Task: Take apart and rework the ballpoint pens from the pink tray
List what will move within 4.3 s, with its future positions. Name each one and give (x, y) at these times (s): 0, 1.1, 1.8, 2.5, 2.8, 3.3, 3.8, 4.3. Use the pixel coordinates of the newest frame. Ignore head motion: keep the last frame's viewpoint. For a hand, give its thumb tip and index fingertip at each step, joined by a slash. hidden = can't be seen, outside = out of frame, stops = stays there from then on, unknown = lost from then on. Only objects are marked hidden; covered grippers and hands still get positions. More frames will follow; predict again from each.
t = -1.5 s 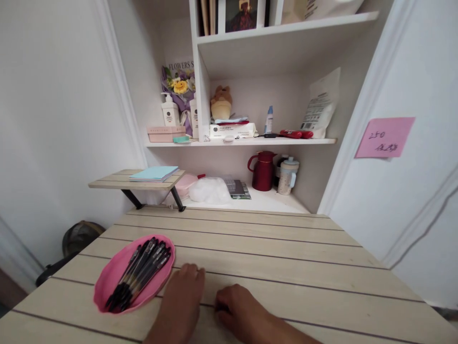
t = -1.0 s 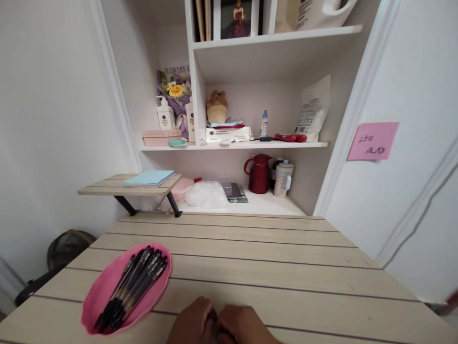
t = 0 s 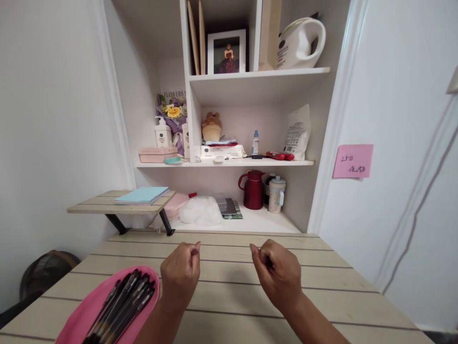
clear-barrel ballpoint pen: hidden hidden hidden (160, 265) (238, 291) (238, 297) (239, 308) (232, 305)
left hand: (197, 250)/(194, 257) (185, 257)/(187, 226) (189, 249)/(186, 225) (153, 282)/(156, 282) (243, 304)/(243, 298) (241, 312)/(245, 307) (241, 324)/(247, 323) (239, 309)/(239, 302)
right hand: (256, 253)/(266, 270) (268, 244)/(278, 222) (254, 246)/(254, 231) (238, 261)/(237, 263) (239, 258)/(236, 265) (239, 259)/(240, 268) (247, 258)/(245, 274) (238, 260)/(241, 275)

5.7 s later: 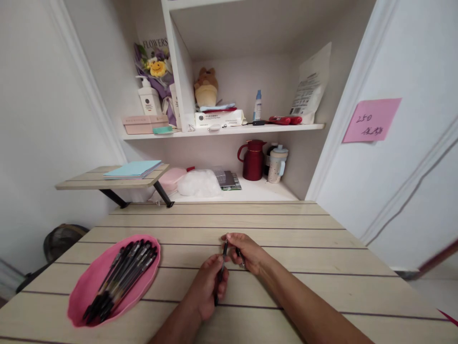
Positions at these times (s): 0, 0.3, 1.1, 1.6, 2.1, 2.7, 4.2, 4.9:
clear-barrel ballpoint pen: (221, 271) (220, 269) (221, 271) (219, 269) (217, 262) (222, 262) (213, 259) (209, 253)
pen cap with black clip: (240, 255) hidden hidden (231, 257) (231, 257) (231, 257) hidden hidden
left hand: (225, 256)/(228, 261) (224, 256)/(228, 260) (224, 255)/(229, 260) (222, 255)/(227, 259) (224, 251)/(222, 254) (229, 256)/(226, 257) (213, 248)/(211, 244) (209, 243)/(204, 245)
right hand: (227, 237)/(224, 244) (228, 239)/(223, 243) (232, 253)/(237, 250) (241, 246)/(234, 240) (235, 232)/(232, 236) (227, 235)/(229, 239) (217, 264)/(226, 275) (223, 270)/(226, 273)

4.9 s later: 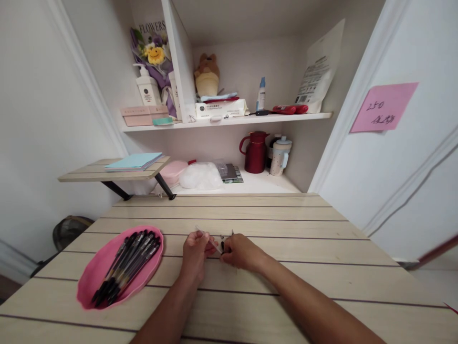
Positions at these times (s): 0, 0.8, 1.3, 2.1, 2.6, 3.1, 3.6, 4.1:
clear-barrel ballpoint pen: (211, 243) (208, 241) (208, 241) (205, 236) (202, 233) (200, 234) stops
right hand: (225, 259)/(228, 262) (222, 257)/(224, 256) (221, 234)/(221, 250) (218, 254)/(223, 254) (213, 248)/(215, 261) (213, 249)/(213, 259) (221, 252)/(224, 253) (218, 251)/(219, 256)

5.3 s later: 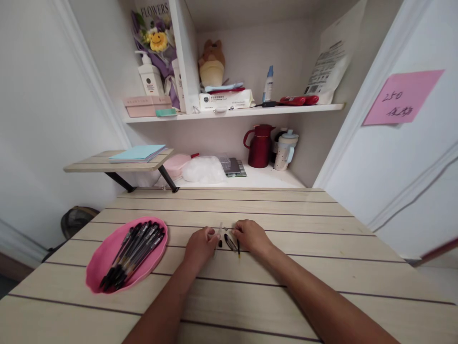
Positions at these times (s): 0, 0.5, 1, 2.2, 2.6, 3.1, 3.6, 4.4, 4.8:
clear-barrel ballpoint pen: hidden hidden hidden (214, 260) (227, 250) stops
left hand: (218, 236)/(216, 235) (142, 240)/(143, 237) (125, 247)/(131, 243) (221, 248)/(218, 244) (236, 242)/(231, 242) (234, 242)/(235, 242) (231, 241)/(232, 243) (232, 241)/(236, 244) (231, 240)/(233, 242)
right hand: (234, 231)/(237, 237) (238, 228)/(238, 233) (239, 228)/(240, 233) (236, 229)/(243, 233) (227, 220)/(232, 229) (231, 216)/(229, 225) (228, 221)/(228, 227) (231, 217)/(231, 225) (231, 217)/(232, 224)

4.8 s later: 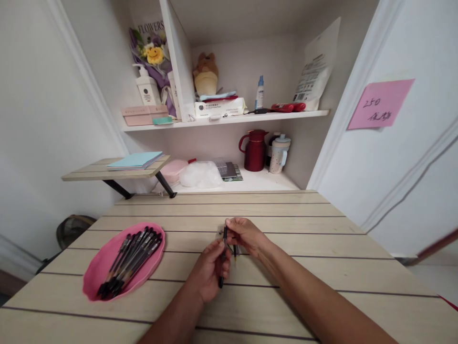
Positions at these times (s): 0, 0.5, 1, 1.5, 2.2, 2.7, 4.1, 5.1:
clear-barrel ballpoint pen: (223, 256) (229, 265) (226, 263) (228, 265) (227, 264) (230, 266) (229, 238) (230, 235)
black ink refill: hidden hidden hidden (238, 229) (248, 253) (252, 253) stops
black rubber pen grip: hidden hidden hidden hidden hidden (252, 225) (249, 237) (249, 237)
left hand: (227, 244)/(229, 245) (233, 251)/(238, 251) (230, 248)/(233, 247) (234, 251)/(238, 253) (235, 252)/(233, 254) (235, 252)/(235, 257) (228, 250)/(225, 257) (226, 248)/(224, 251)
right hand: (226, 221)/(227, 228) (240, 208)/(241, 211) (243, 234)/(249, 241) (241, 211)/(244, 217) (236, 226)/(242, 236) (247, 222)/(252, 225) (236, 216)/(240, 221) (238, 216)/(237, 222)

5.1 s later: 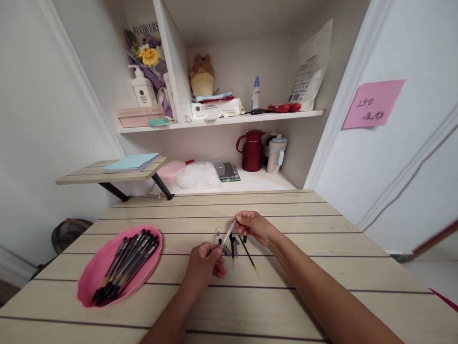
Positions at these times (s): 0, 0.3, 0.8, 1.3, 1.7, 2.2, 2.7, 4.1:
clear-barrel ballpoint pen: (227, 236) (225, 237) (244, 235) (241, 242) (244, 248) (244, 248) (244, 248) hidden
left hand: (223, 250)/(222, 253) (223, 251)/(219, 254) (228, 263)/(225, 266) (203, 243)/(204, 244) (225, 270)/(220, 264) (147, 237)/(147, 234) (123, 252)/(125, 255) (221, 252)/(221, 245)
right hand: (235, 217)/(235, 223) (230, 220)/(234, 224) (241, 219)/(245, 223) (239, 227)/(240, 231) (239, 228)/(239, 232) (250, 220)/(250, 224) (245, 228)/(246, 233) (237, 228)/(243, 230)

